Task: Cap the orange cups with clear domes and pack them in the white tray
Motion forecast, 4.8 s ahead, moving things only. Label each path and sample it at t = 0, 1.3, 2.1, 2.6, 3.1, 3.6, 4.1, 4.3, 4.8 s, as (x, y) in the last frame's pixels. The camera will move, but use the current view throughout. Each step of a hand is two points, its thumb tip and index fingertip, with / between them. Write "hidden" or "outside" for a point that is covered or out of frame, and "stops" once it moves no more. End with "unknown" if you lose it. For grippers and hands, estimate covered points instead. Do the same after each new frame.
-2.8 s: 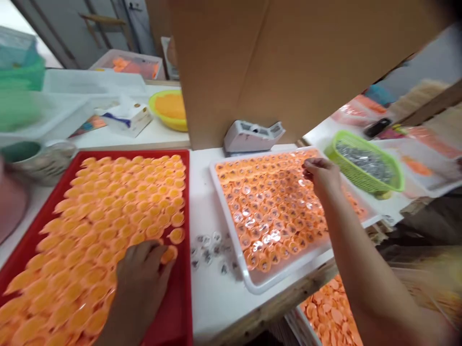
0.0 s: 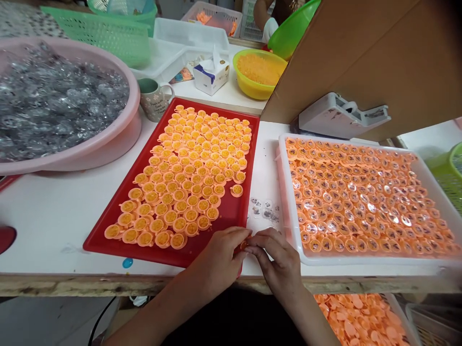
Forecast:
orange cup: (243, 245) (253, 227) (439, 164) hidden hidden hidden hidden hidden hidden
orange cup: (236, 190) (236, 190) (236, 190) (236, 190) (236, 190) (236, 202) (232, 214) (230, 221) (234, 228)
clear plastic dome: (245, 245) (256, 227) (440, 162) hidden hidden hidden hidden hidden hidden
clear plastic dome: hidden hidden hidden hidden hidden (251, 210) (261, 238) (262, 234) (258, 231)
right hand: (253, 244)/(247, 246) (254, 234)/(256, 224) outside unknown

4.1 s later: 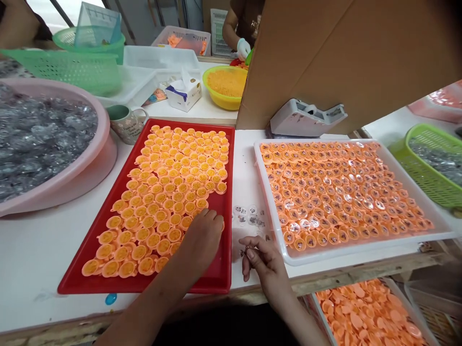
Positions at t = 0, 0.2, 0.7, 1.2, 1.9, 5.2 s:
orange cup: (217, 227) (214, 235) (218, 243) (224, 242) (226, 252) hidden
orange cup: (221, 187) (221, 187) (221, 187) (221, 187) (221, 187) (217, 199)
clear plastic dome: (245, 249) (244, 245) (238, 243) (235, 244) (227, 251) hidden
left hand: (214, 226)/(219, 236) (215, 237)/(214, 241) (231, 246)/(232, 236) (231, 250)/(232, 240) (226, 248)/(233, 247) (221, 196)/(222, 194)
right hand: (249, 248)/(243, 244) (249, 245)/(242, 240) (243, 240)/(235, 235) (238, 247)/(234, 243) (232, 255)/(229, 253) (308, 231)/(301, 229)

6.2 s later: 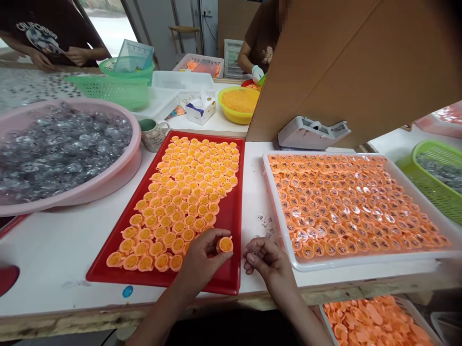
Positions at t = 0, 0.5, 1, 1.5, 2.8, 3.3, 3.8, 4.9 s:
orange cup: (225, 245) (230, 243) (237, 243) (237, 247) hidden hidden hidden hidden
orange cup: hidden hidden (202, 241) (202, 241) (202, 241) (202, 241) (202, 241) (201, 255)
clear plastic dome: (246, 253) (239, 248) (239, 244) (238, 247) hidden hidden hidden hidden
left hand: (231, 251)/(232, 238) (232, 247)/(235, 237) (240, 254)/(243, 245) (241, 252)/(245, 240) unknown
right hand: (249, 254)/(248, 251) (240, 247)/(242, 246) (242, 248)/(245, 255) (245, 253)/(245, 258) unknown

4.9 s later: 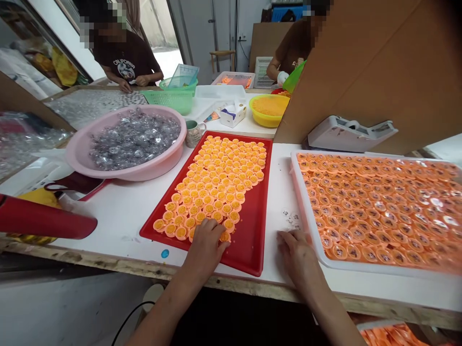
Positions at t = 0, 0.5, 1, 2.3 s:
orange cup: (224, 236) (246, 246) (245, 236) (258, 241)
clear plastic dome: hidden (277, 246) (279, 251) (261, 241)
left hand: (225, 240)/(226, 238) (255, 253)/(254, 238) (245, 228)/(251, 225) (260, 247)/(264, 228)
right hand: (285, 243)/(277, 237) (283, 250)/(279, 248) (279, 251)/(279, 252) (268, 248)/(266, 250)

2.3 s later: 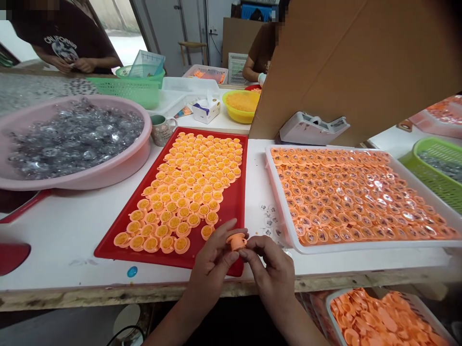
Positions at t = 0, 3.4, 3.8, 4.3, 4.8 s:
orange cup: (208, 232) (208, 232) (212, 238) (229, 236) (240, 244)
clear plastic dome: hidden hidden hidden (250, 242) (240, 239)
left hand: (239, 249)/(241, 228) (207, 227)/(208, 220) (217, 236)/(216, 234) (233, 230)/(234, 221) (244, 244)/(249, 223)
right hand: (247, 248)/(245, 251) (279, 258)/(274, 264) (274, 242)/(260, 235) (251, 238)/(253, 240) (241, 242)/(244, 245)

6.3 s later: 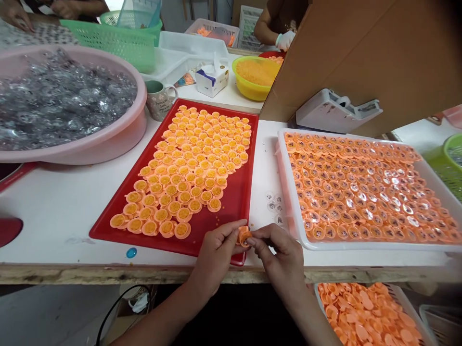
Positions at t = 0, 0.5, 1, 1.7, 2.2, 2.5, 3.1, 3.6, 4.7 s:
orange cup: (244, 235) (244, 236) (245, 239) (239, 233) (302, 154) (299, 153) hidden hidden hidden
orange cup: (214, 205) (214, 205) (214, 205) (214, 205) (214, 205) (214, 200) (227, 225) (239, 232) (238, 233)
clear plastic dome: (245, 239) (245, 238) (246, 240) (240, 234) (302, 153) (299, 152) hidden hidden hidden
left hand: (244, 227)/(249, 220) (252, 243)/(252, 225) (248, 240)/(255, 233) (242, 238)/(242, 228) (215, 198)/(209, 194) (214, 201)/(210, 197) (227, 226)/(228, 220) (243, 236)/(244, 228) (242, 240)/(245, 230)
right hand: (253, 236)/(251, 244) (256, 241)/(252, 243) (256, 242)/(250, 244) (244, 239)/(243, 237) (306, 145)/(304, 153) (298, 149)/(302, 155) (278, 246)/(269, 245) (253, 240)/(257, 240) (255, 236)/(257, 230)

